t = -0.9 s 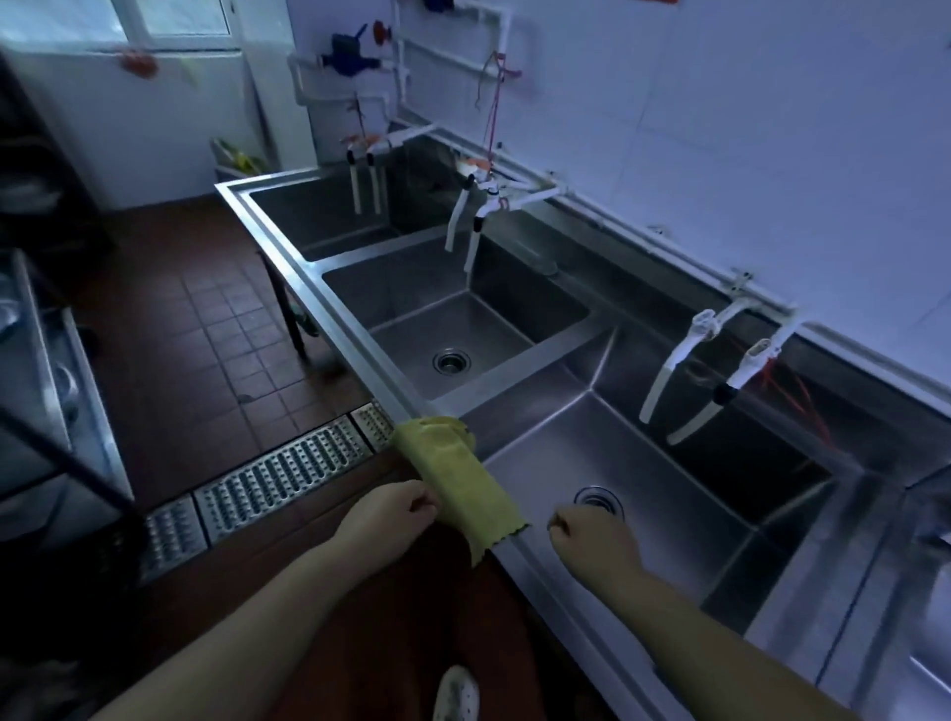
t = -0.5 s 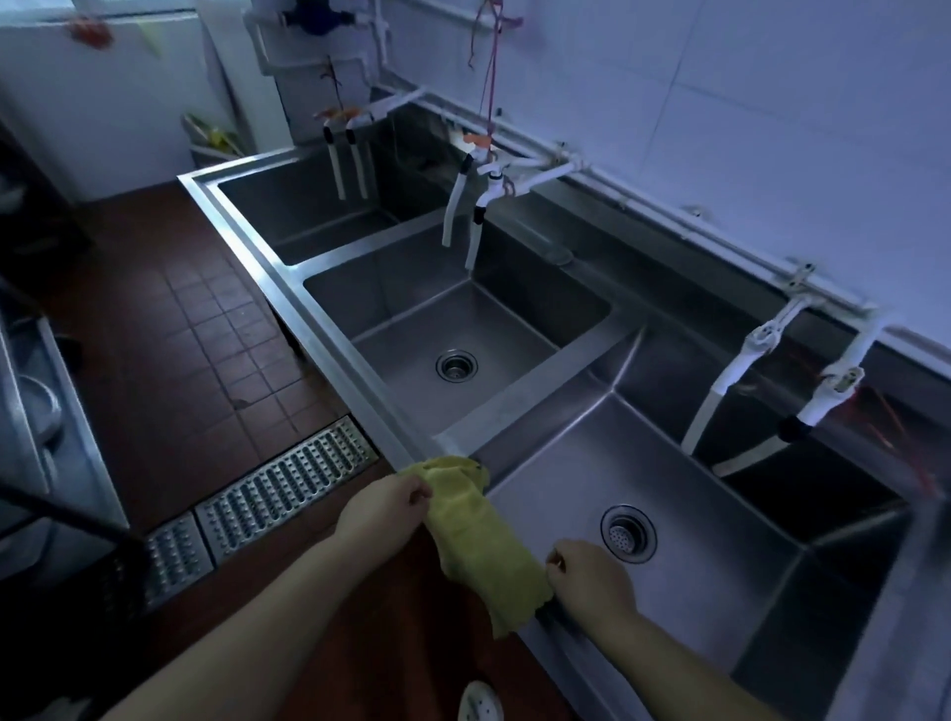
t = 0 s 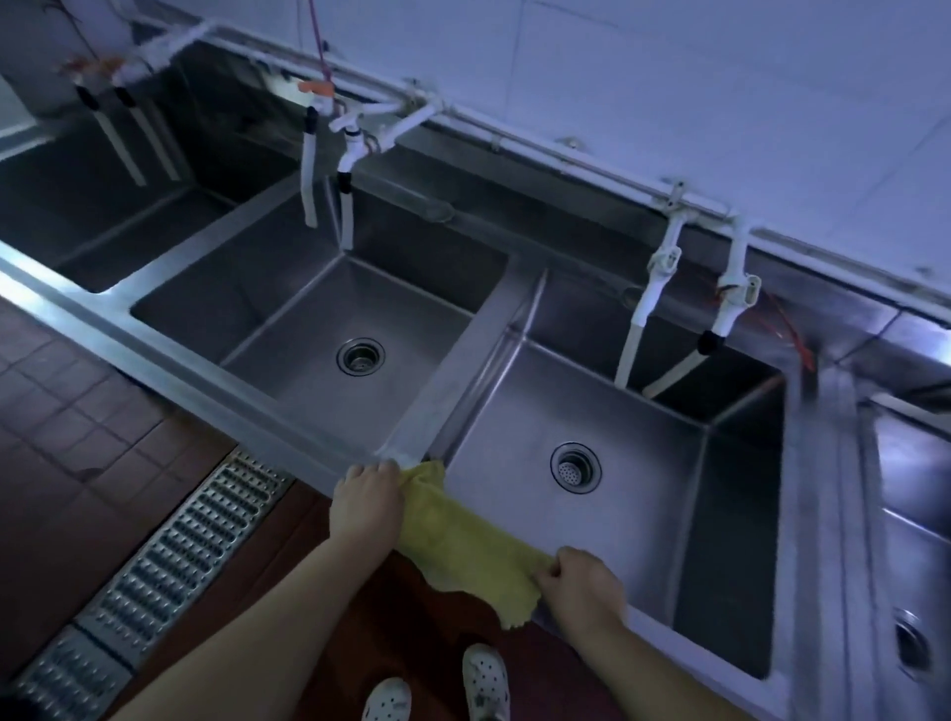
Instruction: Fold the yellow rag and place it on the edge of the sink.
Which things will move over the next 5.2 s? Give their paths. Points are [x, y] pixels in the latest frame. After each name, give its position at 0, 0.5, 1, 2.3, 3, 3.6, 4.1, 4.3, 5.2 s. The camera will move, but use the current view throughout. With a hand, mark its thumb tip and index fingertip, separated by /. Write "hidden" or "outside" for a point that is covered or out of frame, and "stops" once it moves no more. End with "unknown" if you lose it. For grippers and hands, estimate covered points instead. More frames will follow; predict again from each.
yellow rag: [464, 547] [482, 560] [850, 686] outside outside outside outside outside outside
left hand: [391, 484]/[394, 477] [434, 485]/[427, 473] [742, 546]/[755, 507] outside outside outside outside outside outside
right hand: [542, 560]/[555, 581] [596, 578]/[599, 583] outside outside outside outside outside outside outside

